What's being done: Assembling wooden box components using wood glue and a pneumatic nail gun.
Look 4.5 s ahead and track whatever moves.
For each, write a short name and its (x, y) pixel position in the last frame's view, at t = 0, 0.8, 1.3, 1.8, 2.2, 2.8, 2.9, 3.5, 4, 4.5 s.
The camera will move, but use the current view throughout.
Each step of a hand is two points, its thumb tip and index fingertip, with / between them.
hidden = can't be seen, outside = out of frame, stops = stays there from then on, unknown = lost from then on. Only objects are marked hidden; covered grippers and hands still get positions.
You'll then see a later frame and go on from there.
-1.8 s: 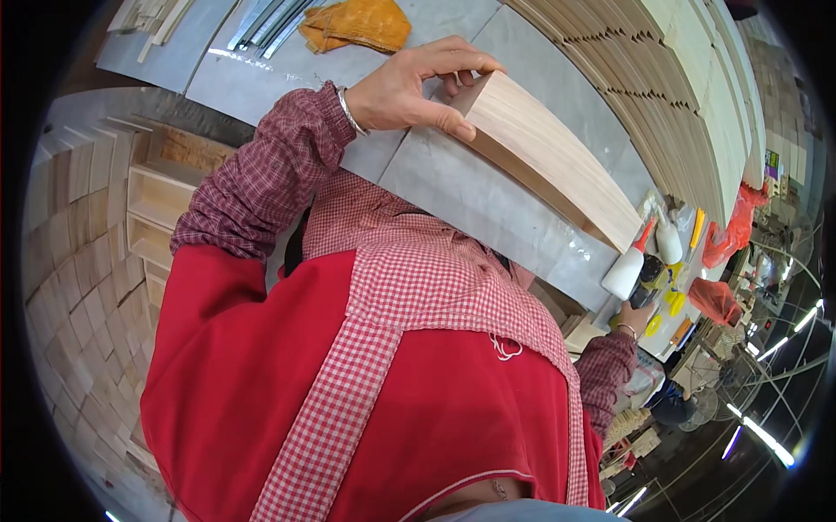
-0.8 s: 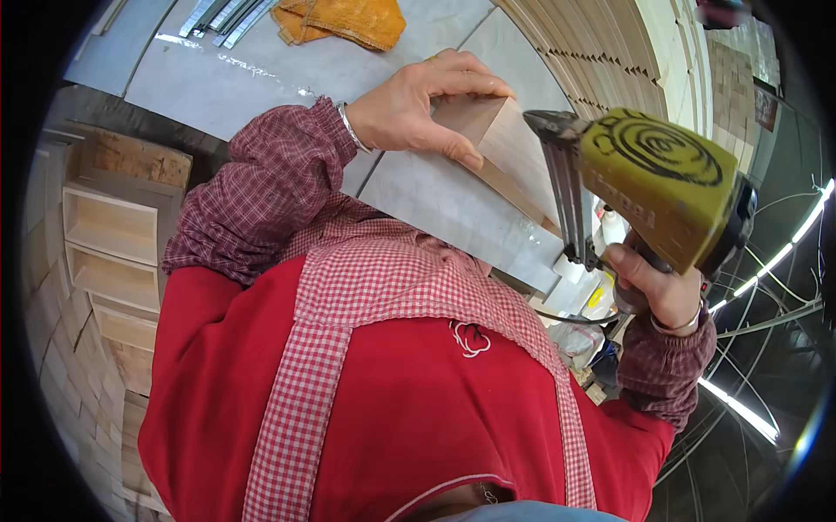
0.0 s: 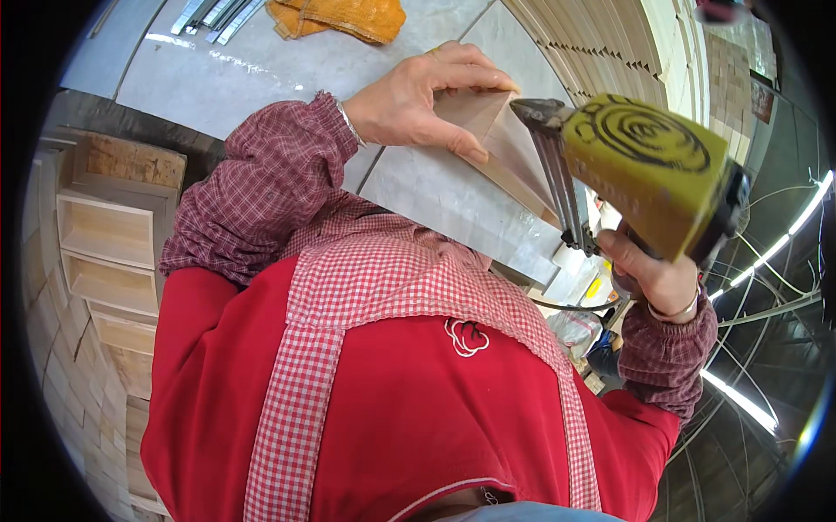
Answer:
rectangular wooden box frame: (512, 157) (505, 129) (503, 128) (506, 140) (491, 122) stops
yellow-green pneumatic nail gun: (640, 183) (617, 216) (614, 215) (645, 274) (598, 266) (588, 243) (591, 243) (594, 246) stops
white glue bottle with red nozzle: (575, 247) (575, 247) (575, 247) (575, 247) (575, 247) (575, 247) (575, 247) (600, 266) (589, 201) (563, 168)
left hand: (467, 155)/(513, 98) (465, 148)/(515, 93) (465, 147)/(514, 92) (498, 79)/(487, 50) (464, 40)/(422, 31) (439, 78)/(424, 59) (437, 76)/(424, 58) (388, 61)/(395, 56) (368, 77)/(375, 64) (383, 93)/(390, 78)
right hand: (601, 248)/(616, 202) (584, 279)/(586, 244) (589, 273)/(590, 229) (629, 283)/(631, 284) (582, 274)/(592, 274) (571, 250)/(591, 253) (571, 246)/(589, 246) (601, 273)/(598, 262) (605, 203)/(592, 173) (577, 170)/(576, 137)

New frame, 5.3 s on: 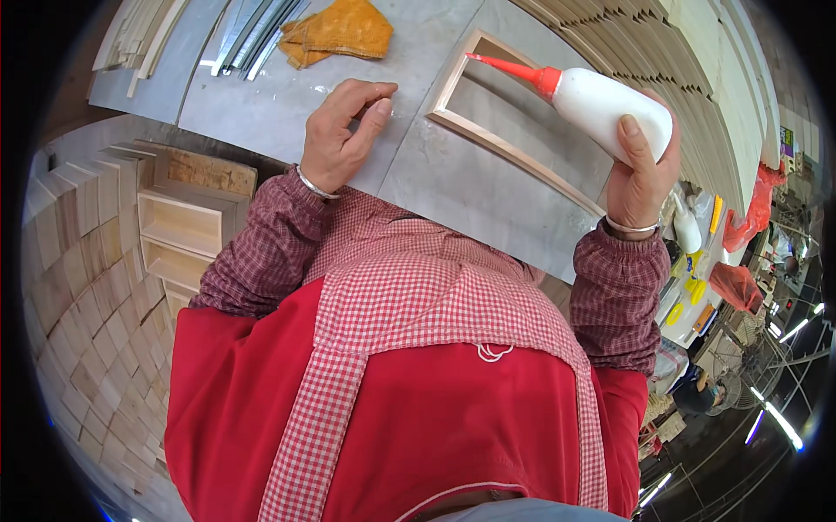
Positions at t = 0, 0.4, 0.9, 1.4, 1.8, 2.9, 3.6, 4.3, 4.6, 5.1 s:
white glue bottle with red nozzle: (604, 111) (613, 93) (651, 141) (677, 202) (685, 233) (656, 282) (586, 165) (642, 256) (653, 287) (662, 285)
left hand: (386, 105)/(393, 90) (386, 107)/(393, 93) (384, 106)/(391, 91) (377, 103)/(385, 89) (376, 101)/(383, 86) (394, 107)/(394, 91) (425, 115)/(415, 96) (419, 112)/(409, 94) (412, 112)/(400, 93) (397, 106)/(383, 89)
right hand: (622, 118)/(649, 92) (635, 98)/(658, 80) (668, 149)/(683, 130) (687, 208)/(703, 197) (694, 241)/(707, 232) (665, 289)/(679, 272) (608, 174)/(640, 142) (656, 262)/(674, 242) (663, 294)/(680, 282) (672, 300)/(670, 292)

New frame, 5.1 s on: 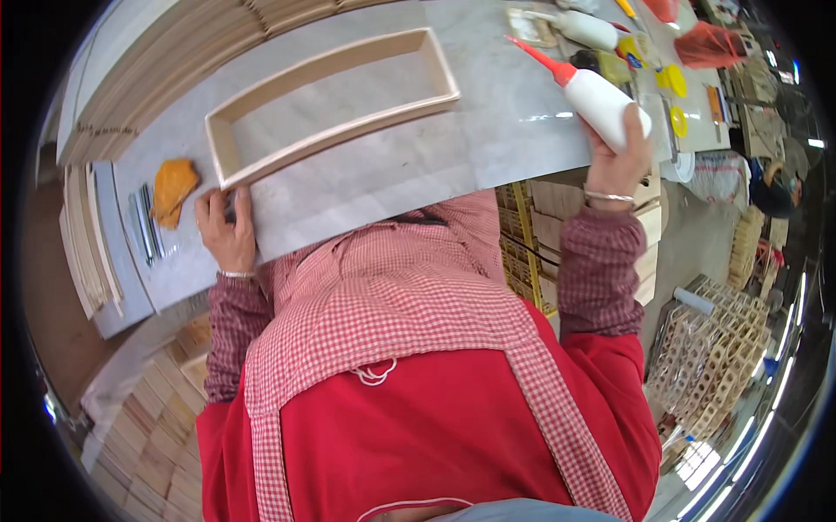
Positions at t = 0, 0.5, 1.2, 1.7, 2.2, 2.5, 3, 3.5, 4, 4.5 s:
white glue bottle with red nozzle: (601, 104) (569, 101) stops
thin rectangular wooden panel: hidden (651, 245) (637, 242) (723, 224) (326, 184) (331, 110) (338, 81) (372, 80) (367, 84) (361, 86)
left hand: (243, 191)/(229, 188) (233, 189)/(224, 182) (228, 186)/(220, 182) (209, 198)/(203, 183) (371, 261)/(386, 124) (356, 186)/(363, 74) (354, 129)/(374, 50) (390, 130)/(410, 61) (368, 134)/(395, 63) (374, 141)/(390, 68)
right hand: (629, 109)/(628, 104) (585, 115)/(612, 116) (618, 232)/(629, 249) (708, 270)/(710, 231) (419, 234)/(379, 168) (489, 103)/(495, 68) (466, 119)/(463, 95) (465, 119)/(465, 98) (464, 118)/(467, 98) (460, 128)/(458, 105)

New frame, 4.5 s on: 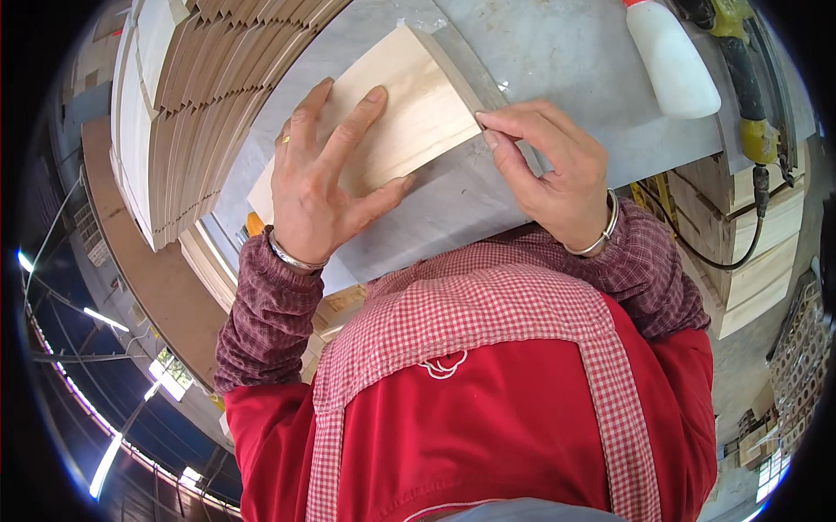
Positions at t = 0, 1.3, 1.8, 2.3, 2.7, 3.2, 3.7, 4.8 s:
left hand: (406, 183)/(382, 98) (436, 160)/(404, 66) (435, 153)/(405, 66) (436, 156)/(404, 65) (436, 159)/(405, 65) (435, 158)/(403, 66) (434, 155)/(403, 65) (447, 125)/(401, 44)
right hand: (505, 141)/(487, 117) (495, 137)/(484, 115) (497, 137)/(481, 112) (492, 142)/(476, 112) (490, 139)/(475, 107) (444, 100)/(432, 62) (488, 125)/(470, 89) (683, 70)/(687, 33)

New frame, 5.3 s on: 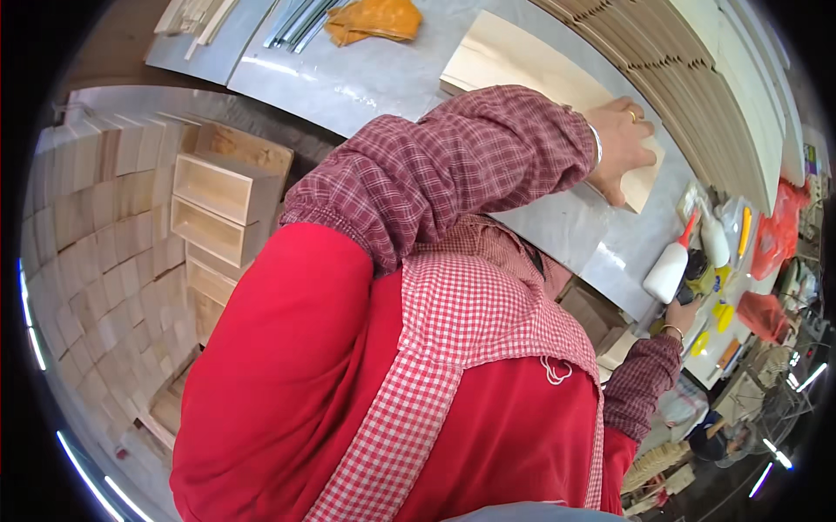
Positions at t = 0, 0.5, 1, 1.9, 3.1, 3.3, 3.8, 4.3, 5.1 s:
rectangular wooden box frame: (549, 120) hidden hidden hidden hidden hidden hidden hidden (567, 151)
yellow-green pneumatic nail gun: (695, 281) (698, 314) (699, 287) (722, 212) (723, 236) (714, 247) (713, 249) (696, 293) (694, 294)
thin rectangular wooden panel: (555, 104) (555, 104) (555, 104) (555, 104) (555, 104) (555, 104) (555, 104) (555, 104) (579, 118)
right hand: (683, 306)/(703, 304) (687, 330)/(690, 327) (677, 309)/(681, 296) (712, 230)/(713, 237) (707, 264)/(706, 254) (699, 277)/(698, 264) (696, 280)/(695, 266) (675, 319)/(674, 308) (672, 318)/(674, 299)

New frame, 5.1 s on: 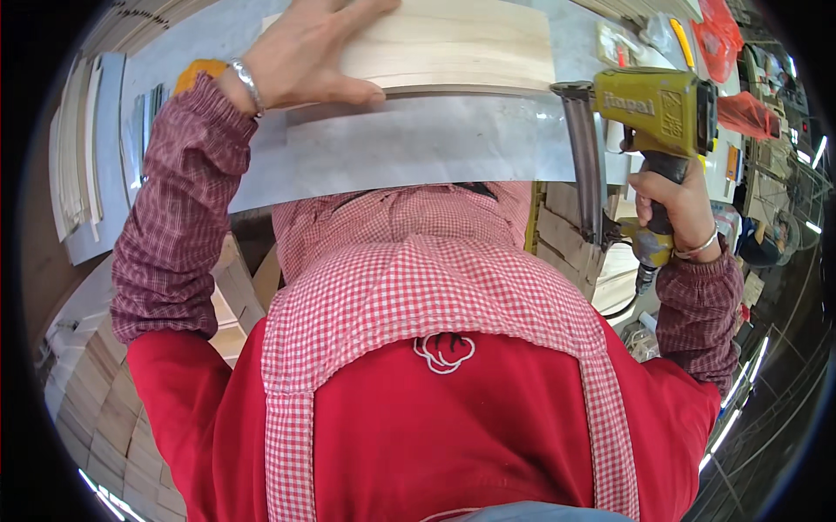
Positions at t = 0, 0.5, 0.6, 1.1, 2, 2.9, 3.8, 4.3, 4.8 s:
rectangular wooden box frame: (421, 86) (485, 205) stops
yellow-green pneumatic nail gun: (649, 141) (649, 140) (649, 139) (642, 141) (648, 144) (651, 143) (638, 123) (617, 135) (615, 143)
thin rectangular wooden panel: (415, 46) (524, 134) stops
left hand: (388, 94)/(401, 2) (380, 93)/(391, 9) (384, 90)/(396, 8) (456, 86)/(471, 10) (491, 93)/(511, 30) (492, 153)/(538, 91) (512, 184)/(526, 165) (523, 199)/(536, 182) (527, 201)/(539, 184)
right hand: (636, 180)/(630, 158) (636, 179)/(635, 170) (637, 177)/(634, 168) (629, 186)/(624, 160) (633, 186)/(628, 160) (638, 186)/(634, 168) (630, 172)/(633, 165) (611, 189)/(612, 174) (610, 193)/(611, 177)

